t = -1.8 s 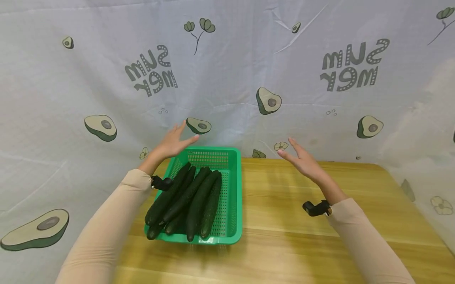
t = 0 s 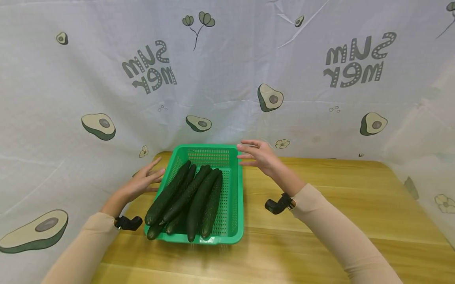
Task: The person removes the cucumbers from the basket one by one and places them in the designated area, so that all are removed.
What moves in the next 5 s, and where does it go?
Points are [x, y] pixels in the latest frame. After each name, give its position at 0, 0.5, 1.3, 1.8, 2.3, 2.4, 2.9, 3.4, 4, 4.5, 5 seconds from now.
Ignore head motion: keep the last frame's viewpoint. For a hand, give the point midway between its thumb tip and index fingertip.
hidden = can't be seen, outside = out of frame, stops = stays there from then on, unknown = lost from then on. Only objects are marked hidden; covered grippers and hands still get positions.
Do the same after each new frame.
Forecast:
left hand: [169, 164] [173, 172] stops
right hand: [248, 144] [233, 151] [219, 167] [216, 172] [216, 177] stops

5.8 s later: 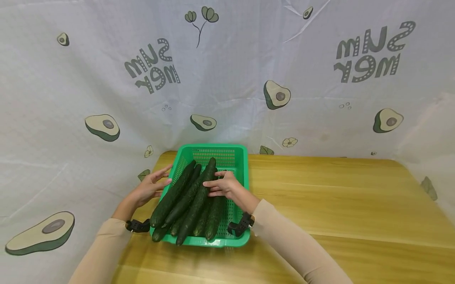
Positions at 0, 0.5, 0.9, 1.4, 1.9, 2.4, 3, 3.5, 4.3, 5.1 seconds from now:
long curved dark green cucumber: [198, 200] [199, 200] [200, 196] [211, 181] [235, 168] [253, 172] [265, 184] [268, 194] [269, 200] [267, 200]
right hand: [217, 179] [217, 177] [218, 172] [230, 159] [253, 147] [269, 149] [279, 160] [280, 171] [279, 176] [277, 178]

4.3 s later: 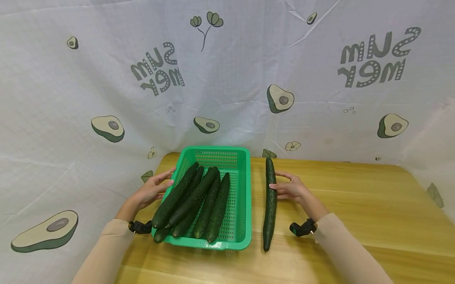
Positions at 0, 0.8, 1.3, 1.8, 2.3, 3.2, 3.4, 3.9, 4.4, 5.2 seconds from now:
right hand: [281, 180] [279, 182] [279, 183] [281, 183] [284, 167] [255, 152] [244, 155] [230, 170] [230, 178] [230, 188]

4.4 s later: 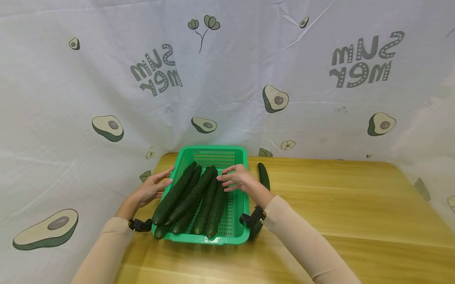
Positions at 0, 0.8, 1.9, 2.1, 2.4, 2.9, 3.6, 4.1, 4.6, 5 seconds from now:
straight bumpy dark green cucumber: [218, 205] [218, 204] [215, 202] [214, 201] [214, 196] [218, 186] [236, 176] [250, 176] [260, 179] [270, 183]
right hand: [227, 175] [228, 186] [226, 185] [226, 182] [226, 177] [233, 169] [251, 160] [264, 159] [275, 161] [282, 166]

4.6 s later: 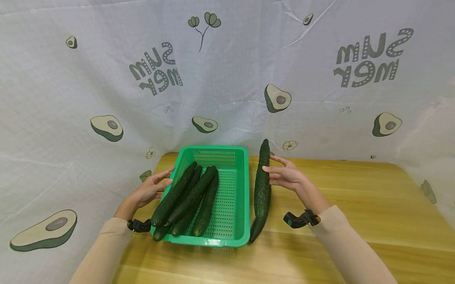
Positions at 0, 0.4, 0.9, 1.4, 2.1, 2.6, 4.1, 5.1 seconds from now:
straight bumpy dark green cucumber: [262, 180] [272, 185] [277, 191] [278, 197] [278, 202] stops
right hand: [276, 162] [284, 167] [289, 174] [289, 181] [289, 185] [289, 185] [288, 188] [291, 190]

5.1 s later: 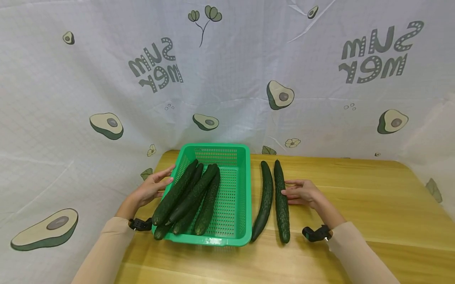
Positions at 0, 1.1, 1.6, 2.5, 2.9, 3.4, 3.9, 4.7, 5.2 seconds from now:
right hand: [293, 188] [283, 156] [254, 150] [222, 164] [218, 170] [215, 173] [214, 176] [217, 173] [221, 166]

